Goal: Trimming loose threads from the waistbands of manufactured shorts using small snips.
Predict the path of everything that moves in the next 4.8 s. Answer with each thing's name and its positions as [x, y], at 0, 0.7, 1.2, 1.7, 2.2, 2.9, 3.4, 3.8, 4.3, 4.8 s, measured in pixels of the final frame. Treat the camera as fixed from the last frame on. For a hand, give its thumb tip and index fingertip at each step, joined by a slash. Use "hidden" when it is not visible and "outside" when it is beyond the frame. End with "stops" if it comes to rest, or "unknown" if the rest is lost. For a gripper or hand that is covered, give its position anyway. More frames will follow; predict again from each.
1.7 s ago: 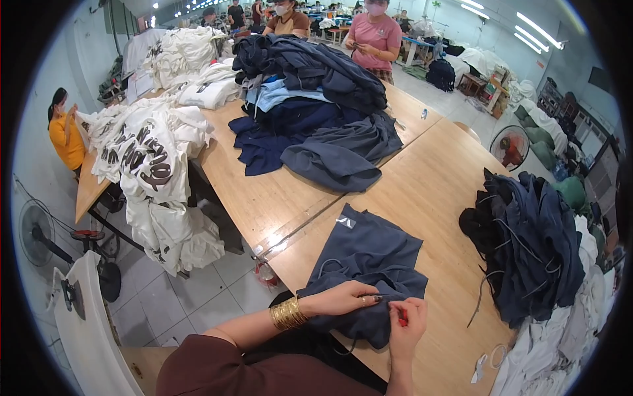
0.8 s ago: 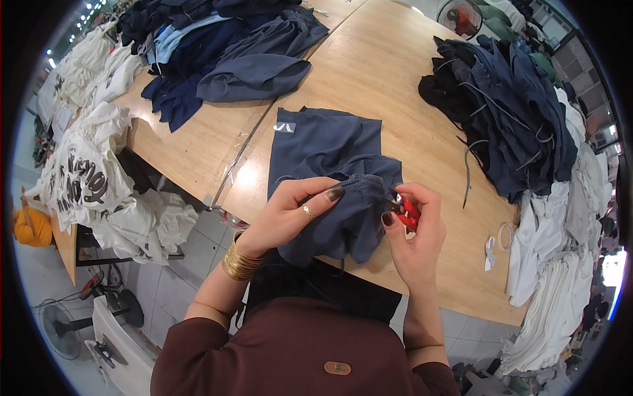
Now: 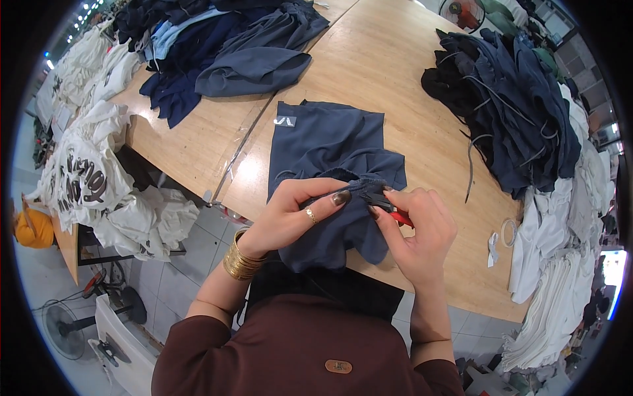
red thread snips: [394, 211] [404, 205] [412, 209] [436, 208] [422, 203] [405, 215] [412, 212] [405, 213] stops
left hand: [339, 200]/[350, 190] [340, 197]/[350, 197] [347, 202]/[359, 204] [348, 201]/[360, 201] [349, 202]/[361, 199] [350, 200]/[361, 199] [350, 198]/[361, 195] [352, 204]/[362, 203] [355, 205]/[366, 204] [351, 198]/[362, 201]
right hand: [382, 207]/[393, 197] [377, 208]/[392, 190] [380, 196]/[385, 195] [398, 194]/[405, 190] [397, 204]/[417, 183] [391, 212]/[403, 199] [389, 212]/[405, 199] [387, 213]/[402, 203] stops

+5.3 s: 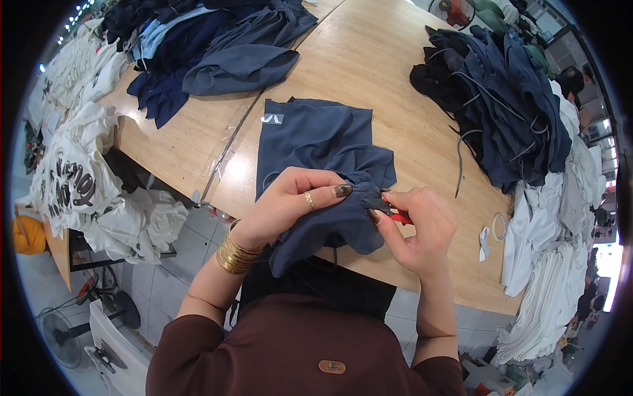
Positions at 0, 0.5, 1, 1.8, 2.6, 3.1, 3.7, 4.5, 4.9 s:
red thread snips: [393, 212] [393, 212] [401, 209] [393, 211] [397, 213] [423, 218] [397, 231] [398, 215] [405, 210]
left hand: [337, 193]/[351, 196] [337, 192]/[351, 195] [336, 193]/[350, 197] [338, 199]/[351, 200] [341, 202]/[355, 203] [343, 198]/[355, 202] [347, 193]/[364, 198] [344, 189]/[361, 193] [344, 191]/[360, 193]
right hand: [377, 213]/[390, 200] [377, 212]/[392, 202] [379, 206]/[393, 197] [381, 211]/[391, 202] [376, 213]/[390, 203] [393, 198]/[400, 180] [377, 204]/[377, 201] [379, 211]/[396, 203] [383, 207]/[399, 201]

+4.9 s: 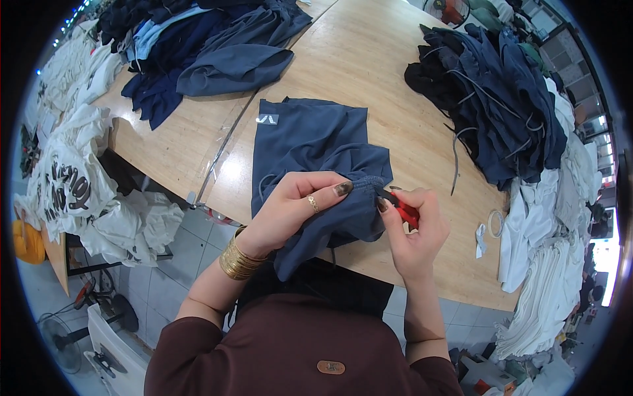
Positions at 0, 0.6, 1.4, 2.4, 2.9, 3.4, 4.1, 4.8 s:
red thread snips: [403, 209] [400, 217] [415, 208] [396, 206] [414, 205] [392, 215] [391, 212] [395, 208]
left hand: [341, 191]/[357, 192] [344, 195]/[353, 195] [340, 192]/[351, 194] [335, 190]/[350, 193] [336, 186]/[345, 181] [346, 201]/[352, 196] [347, 199]/[351, 196] [331, 184]/[344, 178]
right hand: [380, 205]/[396, 200] [373, 202]/[381, 197] [384, 196]/[395, 189] [375, 200]/[390, 197] [391, 195]/[400, 188] [376, 216]/[392, 206] [380, 210]/[391, 205] [375, 207]/[389, 194]

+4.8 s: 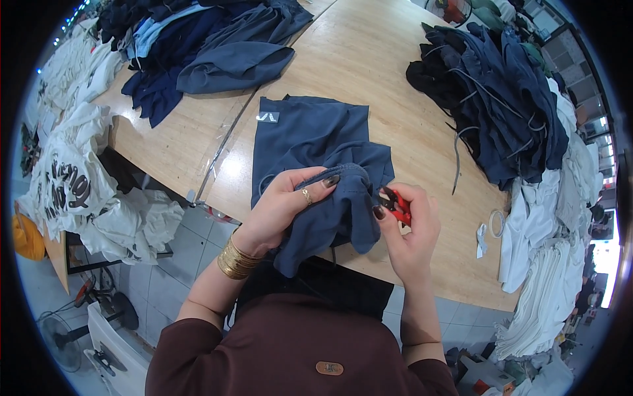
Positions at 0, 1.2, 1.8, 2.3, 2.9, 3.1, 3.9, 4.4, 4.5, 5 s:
slate blue drawstring shorts: [324, 163] [324, 164] [331, 176] [322, 172] [317, 166] [315, 165] [324, 171] [328, 177] [329, 178] [329, 162]
red thread snips: [396, 207] [400, 203] [427, 218] [438, 167] [362, 166] [364, 184] [405, 198] [400, 196] [400, 203] [398, 191]
left hand: [330, 182]/[343, 177] [327, 185]/[345, 180] [295, 172]/[304, 157] [268, 145]/[266, 133] [299, 140]/[305, 134] [302, 149]/[315, 149] [321, 160]/[333, 146] [327, 163]/[338, 151] [329, 165]/[340, 152] [351, 175]/[353, 163]
right hand: [375, 206]/[389, 193] [376, 200]/[389, 190] [412, 188]/[414, 184] [429, 161]/[428, 156] [346, 166]/[350, 135] [345, 172]/[348, 151] [379, 184]/[379, 183] [378, 189]/[377, 174] [380, 192]/[378, 176] [370, 189]/[396, 166]

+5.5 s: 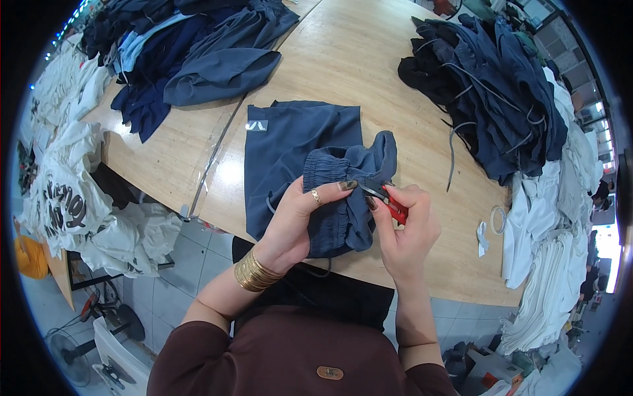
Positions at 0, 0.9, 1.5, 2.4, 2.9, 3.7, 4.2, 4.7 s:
slate blue drawstring shorts: [319, 173] [320, 173] [317, 179] [375, 219] [361, 233] [432, 210] [414, 229] [399, 223]
red thread snips: [396, 202] [402, 203] [395, 204] [502, 209] [489, 173] [590, 198] [578, 179] [497, 122]
left hand: [343, 187]/[350, 176] [339, 182]/[347, 173] [350, 184]/[376, 177] [369, 162]/[381, 161] [445, 163]/[418, 162] [234, 74]/[226, 74] [326, 201]/[334, 174] [376, 237]/[377, 222]

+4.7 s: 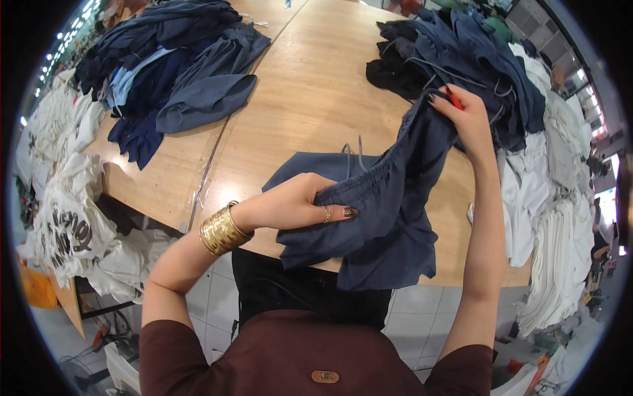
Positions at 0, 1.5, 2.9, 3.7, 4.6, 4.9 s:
slate blue drawstring shorts: [371, 208] [354, 185] [346, 214] [347, 205] [351, 203] [352, 202]
red thread snips: [453, 99] [399, 208] [406, 184] [391, 215] [384, 218] [382, 217]
left hand: [349, 222]/[351, 211] [344, 196]/[355, 190] [330, 231]/[338, 224] [335, 212]/[345, 203] [340, 218]/[342, 208] [339, 218]/[343, 208]
right hand: [434, 99]/[438, 100] [384, 210]/[399, 197] [378, 201]/[383, 200] [376, 220]/[384, 198] stops

